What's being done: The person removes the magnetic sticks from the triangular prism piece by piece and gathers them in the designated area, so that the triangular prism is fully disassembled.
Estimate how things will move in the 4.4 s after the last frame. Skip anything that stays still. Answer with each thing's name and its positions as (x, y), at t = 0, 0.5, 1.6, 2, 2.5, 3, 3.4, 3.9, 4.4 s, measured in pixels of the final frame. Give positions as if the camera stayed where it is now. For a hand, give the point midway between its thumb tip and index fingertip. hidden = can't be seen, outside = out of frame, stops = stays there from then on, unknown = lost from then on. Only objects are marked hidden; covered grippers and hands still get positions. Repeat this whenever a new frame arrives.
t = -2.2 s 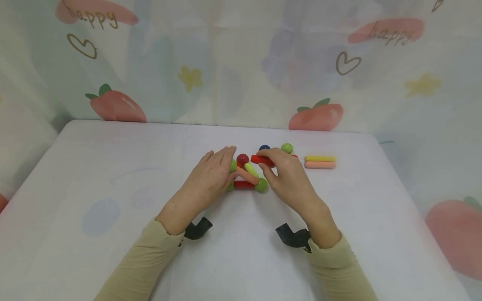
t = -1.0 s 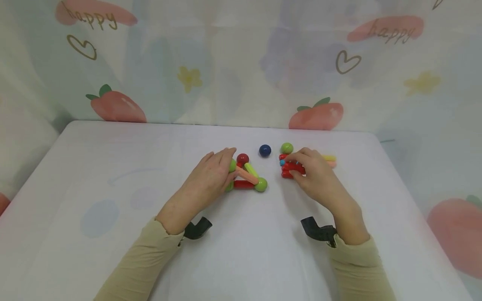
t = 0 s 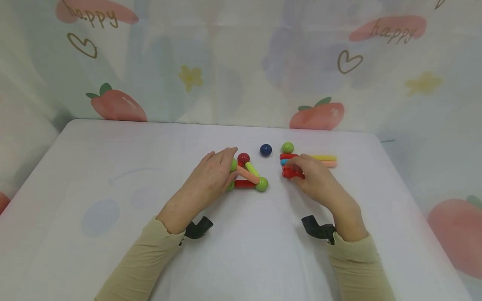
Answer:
dark red magnetic ball: (243, 159) (243, 159) (243, 159) (243, 159) (242, 160) (253, 166) (259, 173) (260, 181) (260, 182)
short lime magnetic stick: (252, 170) (252, 170) (252, 170) (252, 170) (251, 170) (253, 178) (251, 187) (248, 192) (247, 192)
short red magnetic stick: hidden hidden hidden hidden hidden (239, 172) (243, 173) (244, 176) (247, 178)
green magnetic ball: (261, 184) (261, 184) (261, 184) (261, 184) (261, 184) (255, 196) (241, 200) (234, 201) (234, 203)
magnetic stick-and-ball frame: (241, 176) (241, 175) (242, 176) (241, 176) (242, 179) (233, 184) (223, 182) stops
left hand: (246, 164) (245, 164) (246, 166) (246, 169) (246, 183) (232, 184) (214, 178) (212, 171) (249, 174)
right hand: (297, 174) (296, 180) (297, 181) (294, 180) (274, 178) (265, 188) (264, 183) (263, 187) (263, 188)

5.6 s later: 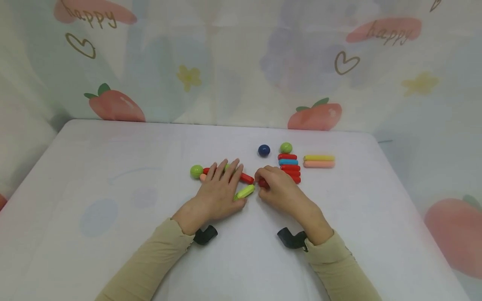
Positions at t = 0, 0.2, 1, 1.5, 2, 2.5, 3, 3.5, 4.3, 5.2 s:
dark red magnetic ball: (263, 181) (263, 181) (265, 173) (274, 149) (276, 138) (273, 136) (273, 140) stops
right hand: (266, 186) (266, 186) (269, 175) (279, 152) (279, 140) (276, 137) (277, 141) (279, 140) (276, 155) (255, 190)

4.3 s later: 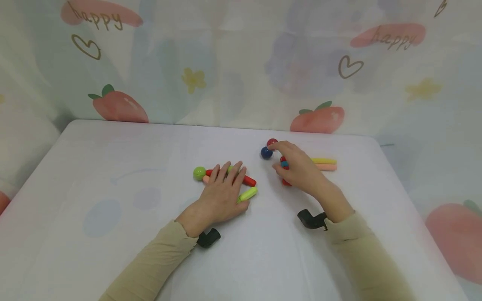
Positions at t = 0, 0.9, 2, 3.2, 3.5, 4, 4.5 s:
short lime magnetic stick: (248, 194) (246, 195) (247, 199) (248, 199) (248, 199) (253, 199) (267, 190)
right hand: (279, 157) (258, 192) (251, 203) (254, 202) (254, 202) (258, 201) (269, 193)

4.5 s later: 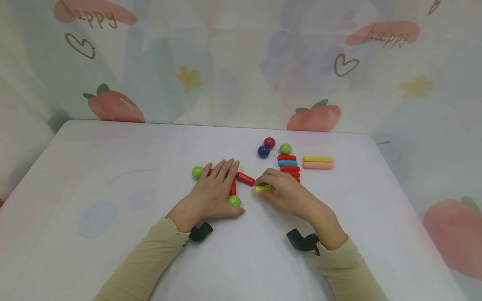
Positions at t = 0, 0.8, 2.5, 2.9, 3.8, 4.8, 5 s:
short lime magnetic stick: (264, 189) (281, 177) (287, 186) (287, 185) hidden (291, 187) (291, 187)
right hand: (266, 192) (283, 180) (290, 186) (288, 185) (280, 180) (258, 187) (256, 188)

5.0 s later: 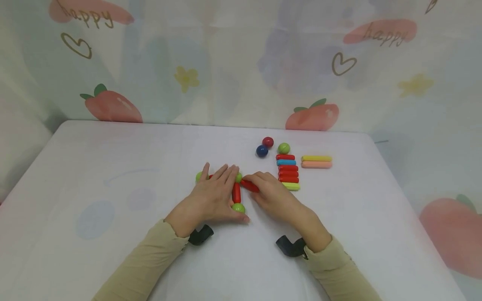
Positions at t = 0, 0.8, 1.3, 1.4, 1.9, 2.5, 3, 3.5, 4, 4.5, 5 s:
short red magnetic stick: (250, 186) (250, 185) (250, 187) (251, 185) (263, 182) (275, 180) (285, 179) (289, 185) (289, 188) (288, 188) (287, 192)
right hand: (255, 188) (255, 187) (255, 188) (256, 188) (267, 185) (279, 183) (287, 183) (293, 189) stops

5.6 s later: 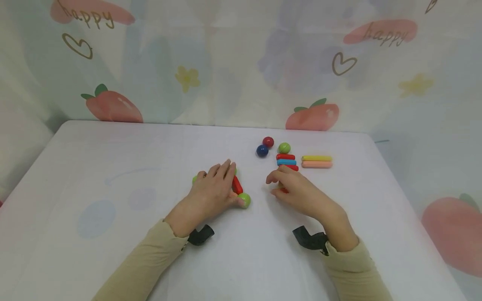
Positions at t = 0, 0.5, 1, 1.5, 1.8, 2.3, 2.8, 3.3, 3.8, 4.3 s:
green magnetic ball: (244, 200) (255, 193) (255, 193) (259, 193) (260, 193) (261, 189) (270, 171) (275, 154) (279, 139) (280, 134)
right hand: (278, 189) (259, 196) (257, 198) (260, 197) (262, 197) (263, 191) (272, 173) (278, 157) (282, 140) (283, 135)

